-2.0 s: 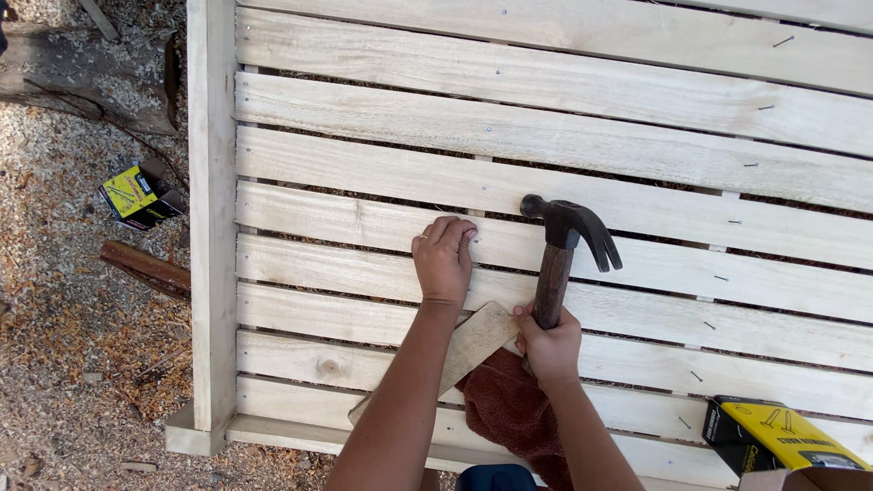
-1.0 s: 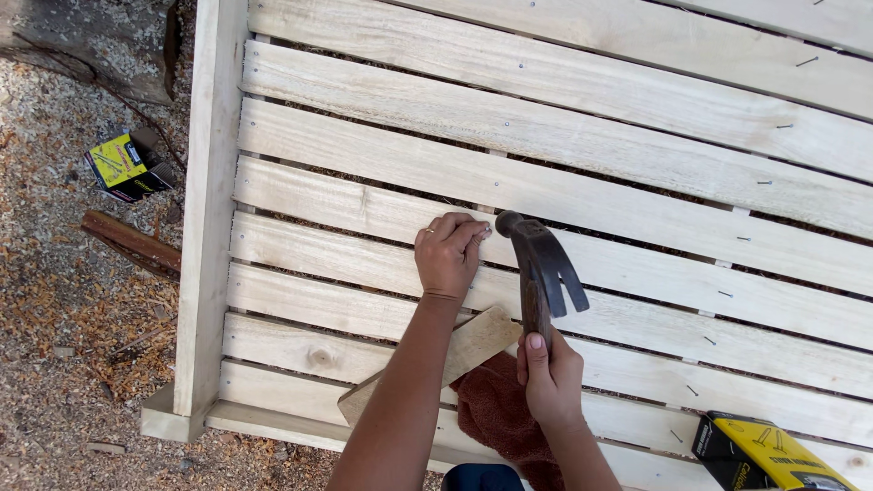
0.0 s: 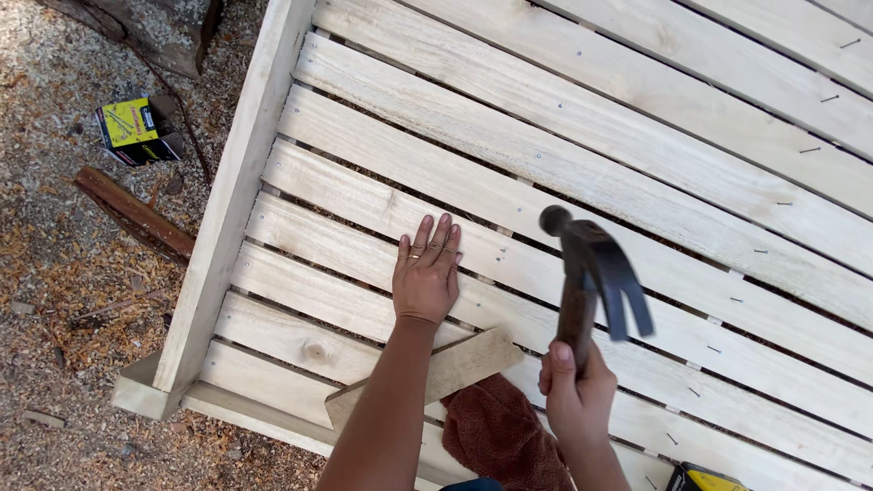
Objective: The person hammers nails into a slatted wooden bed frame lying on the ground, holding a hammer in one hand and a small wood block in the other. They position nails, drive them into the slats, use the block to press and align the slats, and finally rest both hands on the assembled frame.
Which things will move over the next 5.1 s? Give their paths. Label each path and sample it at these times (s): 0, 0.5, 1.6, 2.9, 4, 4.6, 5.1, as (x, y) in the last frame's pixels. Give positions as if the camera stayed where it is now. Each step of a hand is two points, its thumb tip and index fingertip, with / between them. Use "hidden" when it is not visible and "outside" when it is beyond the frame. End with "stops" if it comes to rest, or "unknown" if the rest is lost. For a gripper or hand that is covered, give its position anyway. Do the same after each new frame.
claw hammer with wooden handle: (582, 286) (567, 288) (623, 432) outside outside outside outside
open cardboard box of nails: (705, 480) (705, 480) (705, 480) (705, 480) (705, 480) outside (669, 464)
left hand: (457, 255)/(459, 227) (460, 249)/(462, 220) (518, 402)/(541, 355) outside/(737, 469) outside outside (634, 461)/(611, 468)
right hand: (559, 338)/(551, 343) (550, 336)/(545, 315) (554, 482)/(563, 479) outside outside outside outside

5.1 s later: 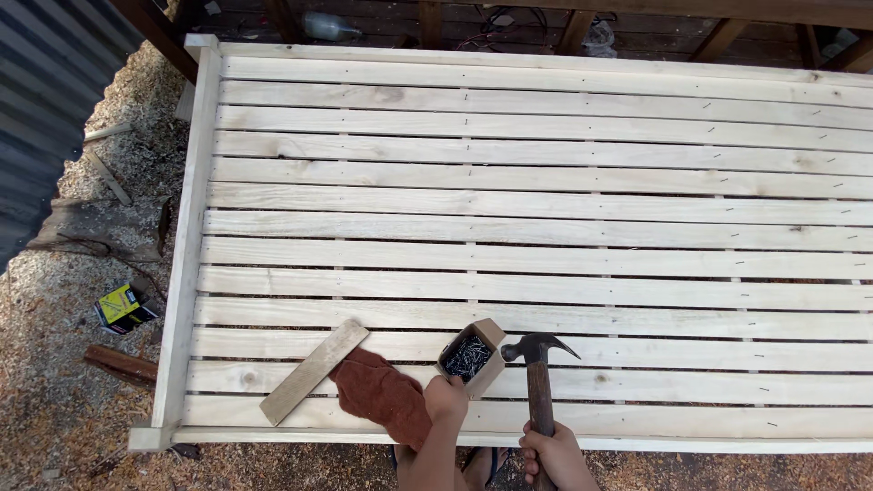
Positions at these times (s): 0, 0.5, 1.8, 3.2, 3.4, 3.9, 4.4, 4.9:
claw hammer with wooden handle: (539, 389) (461, 358) (422, 327) (382, 200) (375, 230) (385, 257) (384, 256) (384, 227)
flat wood block: (314, 371) (314, 371) (293, 354) (250, 313) stops
open cardboard box of nails: (469, 357) (353, 275) (322, 285) stops
left hand: (456, 367)/(452, 381) (350, 293)/(361, 305) (301, 375)/(284, 372) (329, 227)/(322, 206) stops
right hand: (520, 438)/(524, 431) (450, 410)/(454, 406) (407, 374)/(416, 372) (385, 225)/(389, 243) (379, 242)/(392, 256) (392, 268)/(404, 279) (390, 268)/(400, 280) (388, 245)/(398, 259)

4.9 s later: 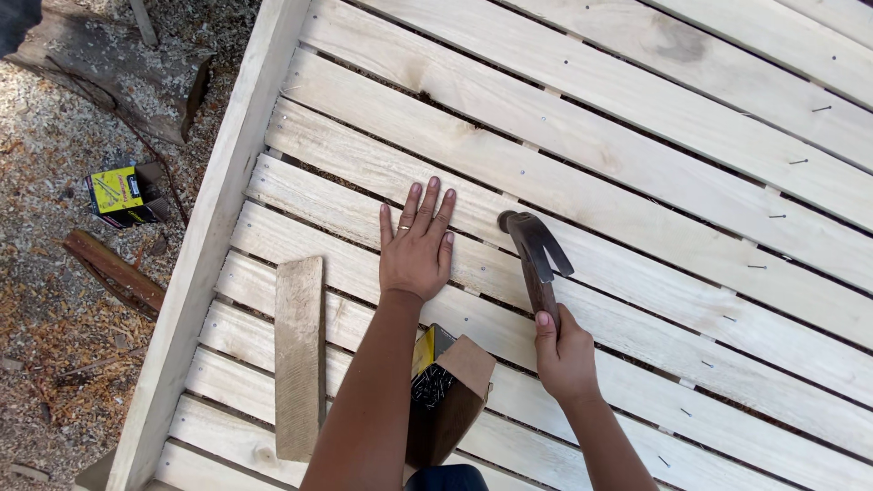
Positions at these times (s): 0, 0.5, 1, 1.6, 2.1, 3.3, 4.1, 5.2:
claw hammer with wooden handle: (537, 270) (538, 260) (534, 247) (570, 237) (540, 293) (555, 422) outside outside
rust-brown cloth: (424, 467) (424, 467) (424, 467) (424, 467) (424, 467) outside outside outside
left hand: (446, 236)/(451, 190) (454, 234)/(448, 184) (372, 263)/(352, 223) (392, 277)/(387, 235) (388, 283)/(385, 240) outside/(501, 480) outside/(490, 473) (338, 423)/(272, 399)
right hand: (539, 311)/(540, 327) (545, 300)/(537, 323) (538, 284)/(541, 299) (563, 289)/(552, 304) (537, 340)/(529, 360) (536, 452)/(535, 461) outside outside

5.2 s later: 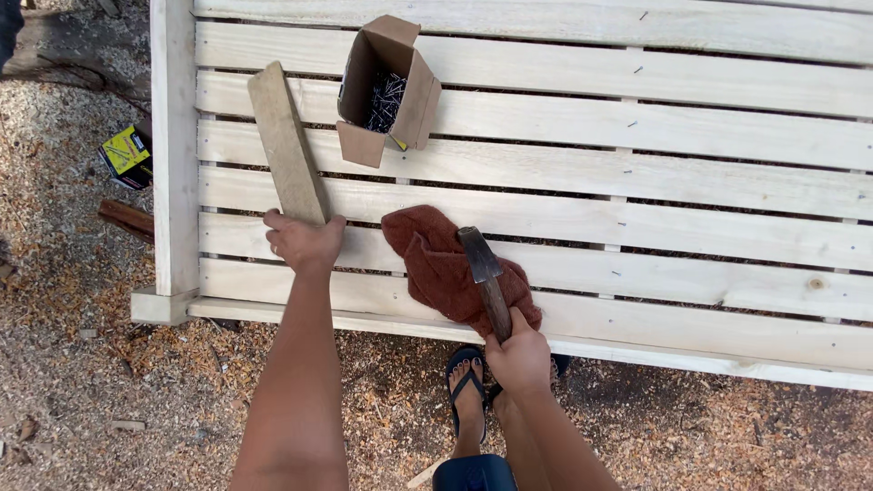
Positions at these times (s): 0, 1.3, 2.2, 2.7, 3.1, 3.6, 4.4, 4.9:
claw hammer with wooden handle: (488, 280) (682, 378) (710, 213) (715, 225) stops
flat wood block: (288, 150) (458, 229) (394, 206) (394, 206) (394, 206) (394, 206) (440, 237) (473, 303)
left hand: (344, 230)/(282, 225) (490, 314)/(418, 274) (539, 240)/(537, 195) (553, 237)/(545, 200) (549, 236)/(544, 198) (552, 239)/(546, 201) (446, 259)/(430, 201) (507, 326)/(482, 300)
right hand: (494, 340)/(507, 322) (610, 416)/(616, 419) (694, 264)/(730, 247) (615, 244)/(631, 219) stops

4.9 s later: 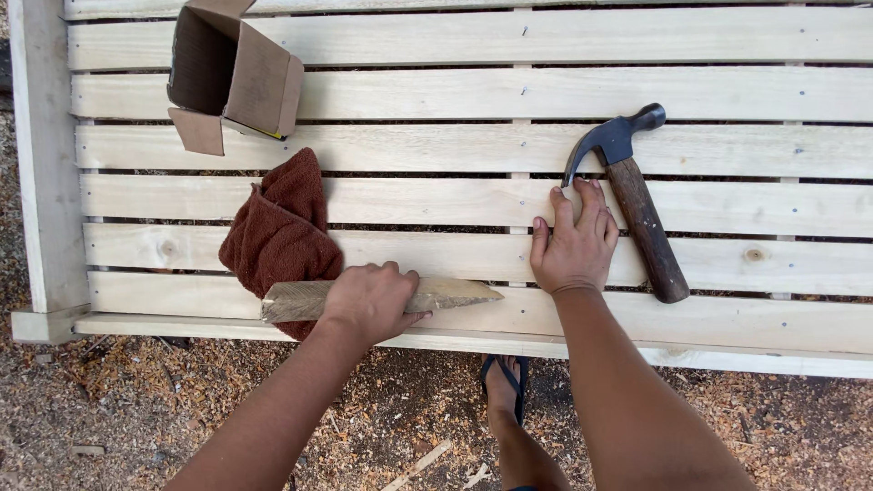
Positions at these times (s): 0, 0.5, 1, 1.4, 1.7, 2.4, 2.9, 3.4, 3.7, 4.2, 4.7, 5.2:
claw hammer with wooden handle: (629, 188) (629, 188) (615, 183) (611, 261) (587, 361) (464, 405) (473, 400) (633, 337) (553, 300) (552, 282) (557, 277) (576, 304)
flat wood block: (375, 299) (391, 327) (383, 308) (408, 314) (405, 290) (455, 307) (458, 303) stops
left hand: (422, 322)/(399, 296) (435, 318)/(433, 305) (426, 304)/(421, 290) (427, 305)/(427, 287) (439, 306)/(434, 290) (432, 315)/(429, 283) (442, 315)/(438, 282) (460, 318)/(452, 277) stops
right hand: (540, 221)/(554, 193) (532, 215)/(547, 185) (603, 239)/(645, 214) (593, 311)/(607, 319) (539, 402)/(546, 406) (473, 468)/(494, 446) (477, 464)/(506, 429) (572, 379)/(578, 368) (535, 336)/(552, 337) (537, 336)/(547, 332) (539, 335)/(549, 337) (551, 348)/(562, 336)

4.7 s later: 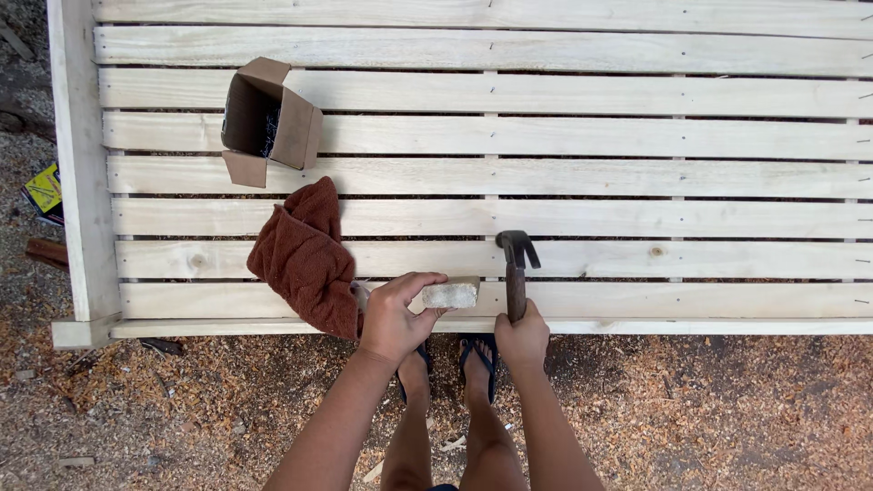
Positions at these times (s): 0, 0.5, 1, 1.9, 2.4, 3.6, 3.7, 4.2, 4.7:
claw hammer with wooden handle: (516, 273) (531, 292) (535, 342) (519, 334) (520, 335) (551, 244) (567, 251) (527, 218) (545, 221)
flat wood block: (450, 293) (451, 294) (438, 291) (409, 268) (411, 224) (468, 191) (452, 191) (427, 193) (426, 191)
left hand: (444, 309)/(443, 277) (444, 307)/(445, 277) (432, 306)/(431, 279) (392, 288)/(395, 257) (393, 244)/(393, 210) (468, 210)/(459, 179) (451, 209)/(441, 179) (432, 209)/(420, 180) (434, 208)/(422, 179)
right hand: (503, 319)/(511, 321) (513, 328)/(521, 319) (512, 379)/(516, 380) (503, 373)/(506, 373) (509, 374)/(512, 371) (532, 300)/(538, 298) (538, 300)/(543, 300) (512, 266)/(520, 260) (522, 266)/(529, 264)

